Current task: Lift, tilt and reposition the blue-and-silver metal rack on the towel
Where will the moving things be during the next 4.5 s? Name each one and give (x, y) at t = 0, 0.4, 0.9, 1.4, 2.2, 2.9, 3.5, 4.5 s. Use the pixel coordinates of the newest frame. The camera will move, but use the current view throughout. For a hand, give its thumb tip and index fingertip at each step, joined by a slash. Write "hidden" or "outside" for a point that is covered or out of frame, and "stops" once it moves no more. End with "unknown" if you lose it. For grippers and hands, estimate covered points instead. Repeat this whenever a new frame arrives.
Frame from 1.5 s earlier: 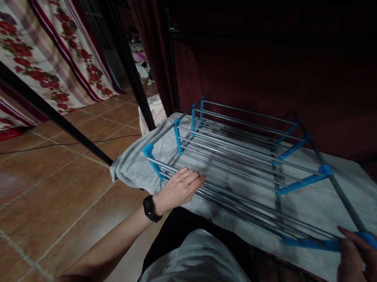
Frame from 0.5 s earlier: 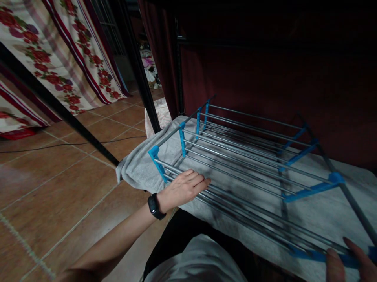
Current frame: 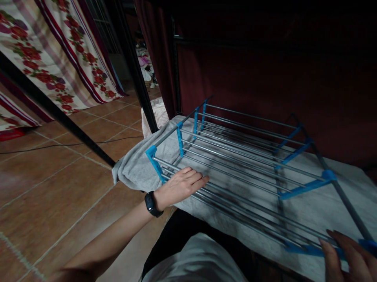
blue-and-silver metal rack: (242, 171) (239, 170) (235, 164) (234, 169) stops
loose silver metal rod: hidden (228, 195) (202, 190) (200, 108) (109, 117) (112, 136) (112, 137) (113, 120)
left hand: (200, 184)/(210, 179) (201, 184)/(209, 180) (191, 187)/(202, 186) (146, 168)/(144, 169) (151, 159)/(157, 160) (150, 159)/(159, 159) (150, 160)/(159, 162) (147, 150)/(158, 152)

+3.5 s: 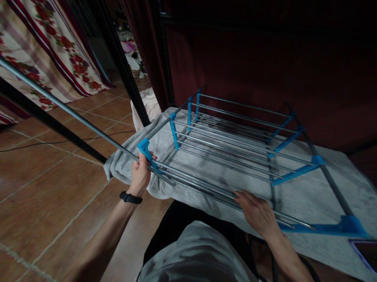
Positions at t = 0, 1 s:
loose silver metal rod: (97, 130) (94, 111)
left hand: (142, 153)/(153, 155) (138, 143)/(150, 145)

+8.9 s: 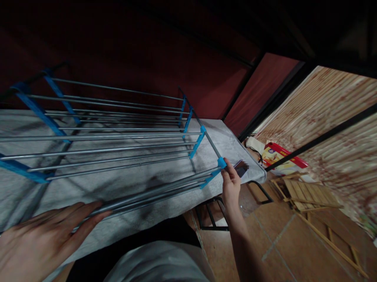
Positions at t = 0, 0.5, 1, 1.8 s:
blue-and-silver metal rack: (124, 145) (119, 165) (125, 165) (116, 171)

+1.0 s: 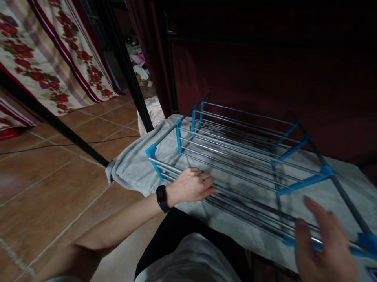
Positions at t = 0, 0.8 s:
left hand: (219, 193)/(208, 187) (143, 136)/(156, 144)
right hand: (280, 218)/(285, 195) (226, 193)/(218, 184)

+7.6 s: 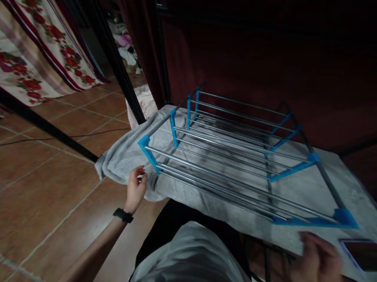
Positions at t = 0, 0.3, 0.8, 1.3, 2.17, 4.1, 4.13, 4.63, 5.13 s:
blue-and-silver metal rack: (227, 157) (227, 157) (228, 159) (227, 159) (228, 159) (225, 146) stops
left hand: (148, 173)/(145, 167) (159, 169)/(155, 159) (158, 165)/(158, 161) (158, 161)/(158, 157) (157, 159)/(157, 158) (146, 119)/(152, 117) (148, 118)/(154, 117) (176, 116)/(178, 115) (176, 116)/(178, 113)
right hand: (287, 237)/(285, 229) (208, 197)/(205, 185) (202, 182)/(198, 178) (201, 182)/(198, 177) (203, 182)/(198, 175) (257, 143)/(250, 140) (248, 142)/(242, 138) (217, 138)/(215, 140) (217, 136)/(213, 135)

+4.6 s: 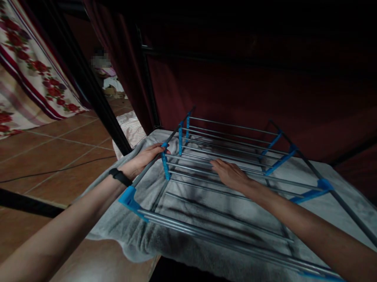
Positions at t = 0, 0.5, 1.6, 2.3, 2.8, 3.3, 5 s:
blue-and-silver metal rack: (227, 179) (227, 179) (227, 178) (224, 177) (220, 169) (218, 172) (222, 169)
left hand: (167, 150)/(169, 148) (167, 150)/(169, 145) (168, 150)/(170, 146) (167, 149)/(170, 145) (169, 127)/(167, 123) (242, 147)/(246, 142) (245, 142)/(243, 146)
right hand: (215, 170)/(213, 171) (215, 168)/(210, 165) (215, 168)/(210, 166) (213, 165)/(208, 167) (256, 148)/(247, 143) (298, 144)/(295, 150) (290, 144)/(286, 145)

